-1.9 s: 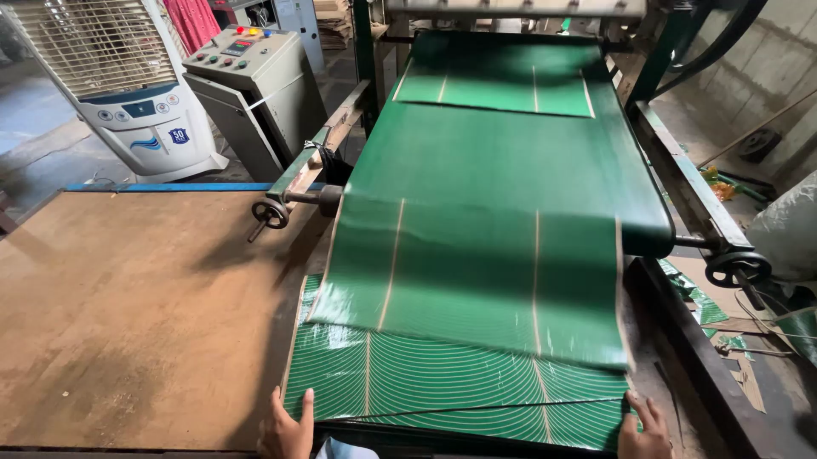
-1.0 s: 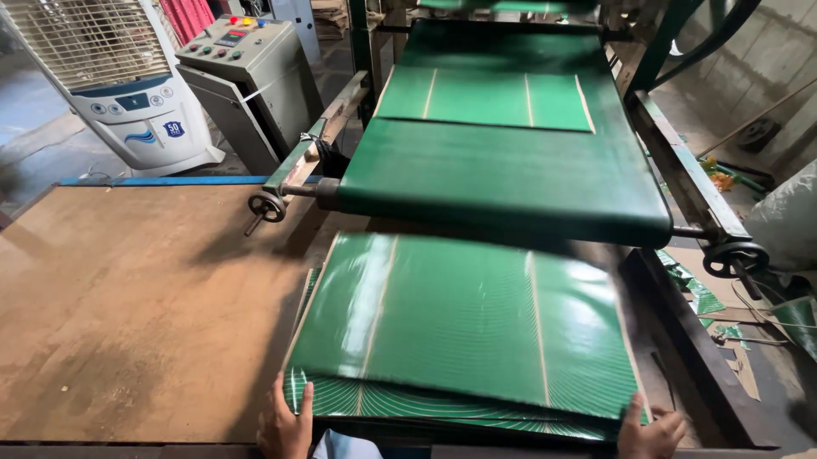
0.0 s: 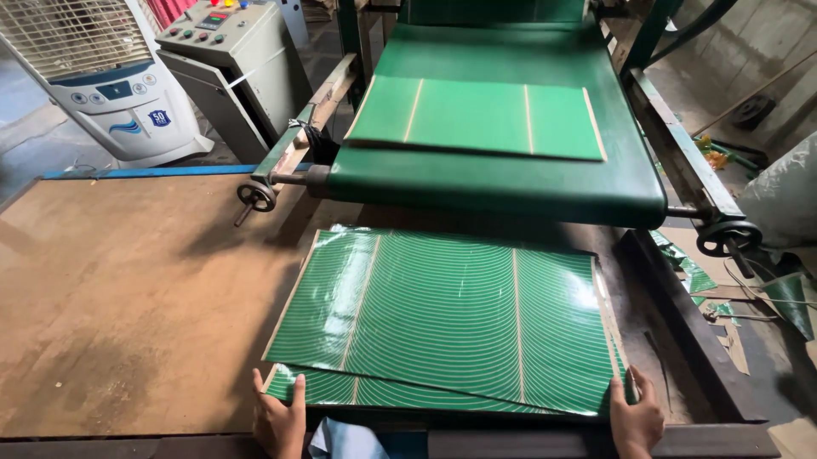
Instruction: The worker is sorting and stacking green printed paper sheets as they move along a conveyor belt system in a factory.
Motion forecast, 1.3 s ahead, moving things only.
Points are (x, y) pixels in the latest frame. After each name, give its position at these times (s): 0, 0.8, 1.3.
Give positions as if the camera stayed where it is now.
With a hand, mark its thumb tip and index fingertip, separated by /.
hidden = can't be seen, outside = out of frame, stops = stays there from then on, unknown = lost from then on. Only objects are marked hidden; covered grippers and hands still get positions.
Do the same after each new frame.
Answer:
left hand: (301, 376)/(253, 369) (289, 373)/(266, 370) (283, 378)/(247, 376)

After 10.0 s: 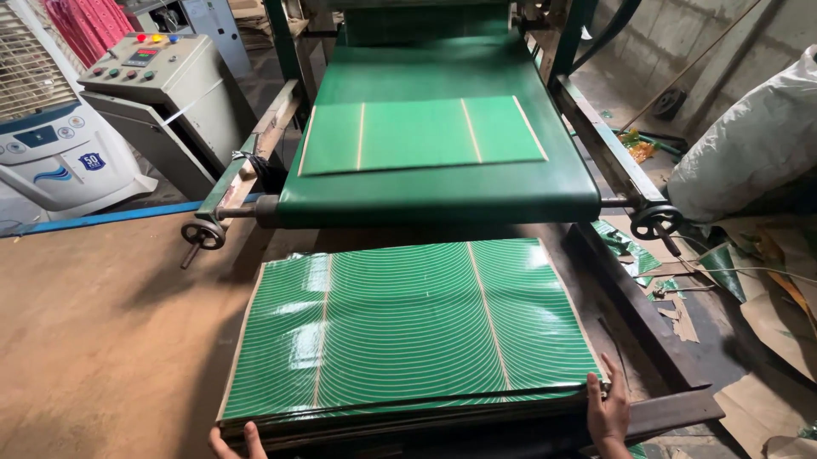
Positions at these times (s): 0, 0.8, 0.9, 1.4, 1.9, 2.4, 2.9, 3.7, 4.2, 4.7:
stack of green printed sheets: (411, 331) (405, 331) (405, 333) (405, 330) (406, 355) (407, 327) (406, 324) (420, 322) (185, 341) outside
thin stack of green printed sheets: hidden hidden hidden hidden hidden hidden hidden hidden (435, 366) (363, 365)
right hand: (589, 371)/(604, 354) (592, 377)/(600, 352) (593, 373)/(600, 352) (590, 373)/(600, 355) (593, 372)/(603, 354) (591, 373)/(601, 357) (590, 373)/(602, 355) (553, 346)/(551, 352) (302, 366)/(308, 362) (292, 431)/(297, 379)

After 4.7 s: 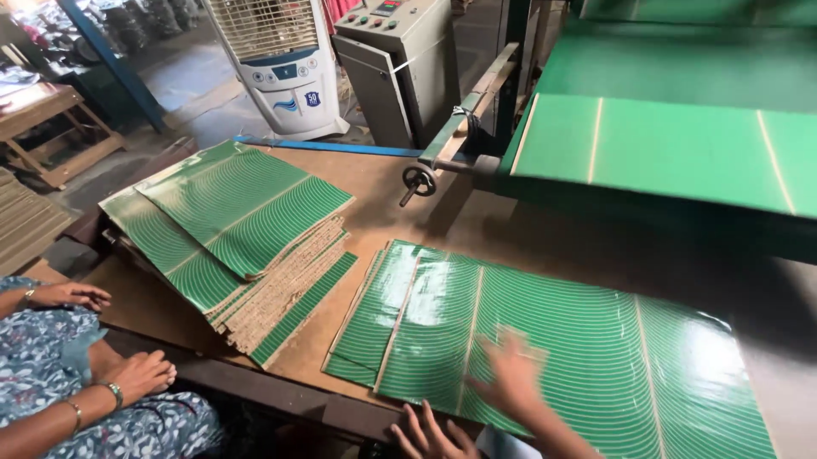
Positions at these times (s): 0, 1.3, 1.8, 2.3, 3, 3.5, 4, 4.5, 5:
thin stack of green printed sheets: (543, 351) (569, 358) (603, 395) (596, 372) (598, 373) (604, 389) (606, 380) (591, 380) (585, 407)
left hand: (273, 374)/(270, 359) (406, 321)/(385, 320) (447, 354)/(422, 334) (459, 380)/(415, 365) (460, 383)/(418, 367) (447, 371)/(408, 366) (447, 373)/(418, 375) (420, 322)/(398, 322) (436, 333)/(410, 328)
right hand: (465, 381)/(478, 337) outside outside outside outside outside outside outside outside

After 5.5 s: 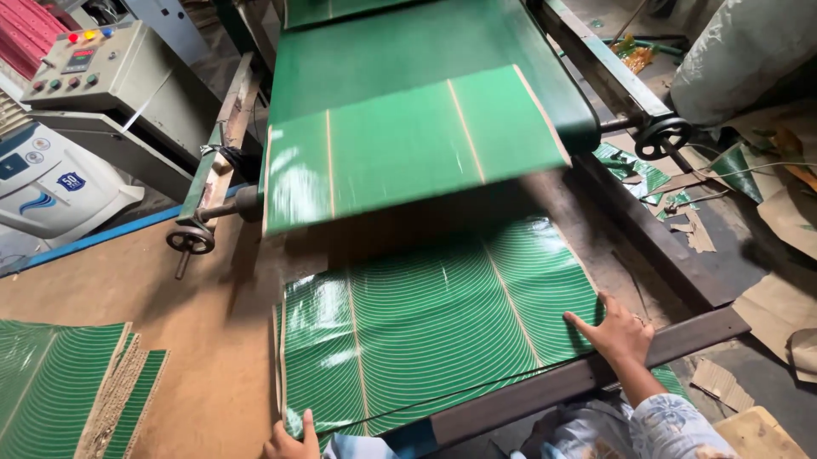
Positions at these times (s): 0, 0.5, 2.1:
left hand: (308, 410)/(281, 421) (301, 409)/(259, 417) (297, 409)/(260, 414)

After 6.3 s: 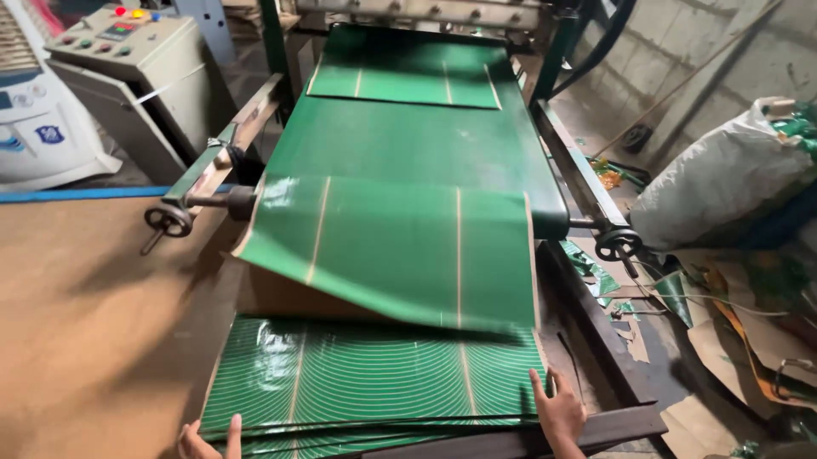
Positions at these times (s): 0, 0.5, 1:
thin stack of green printed sheets: (380, 380) (372, 350) (370, 353)

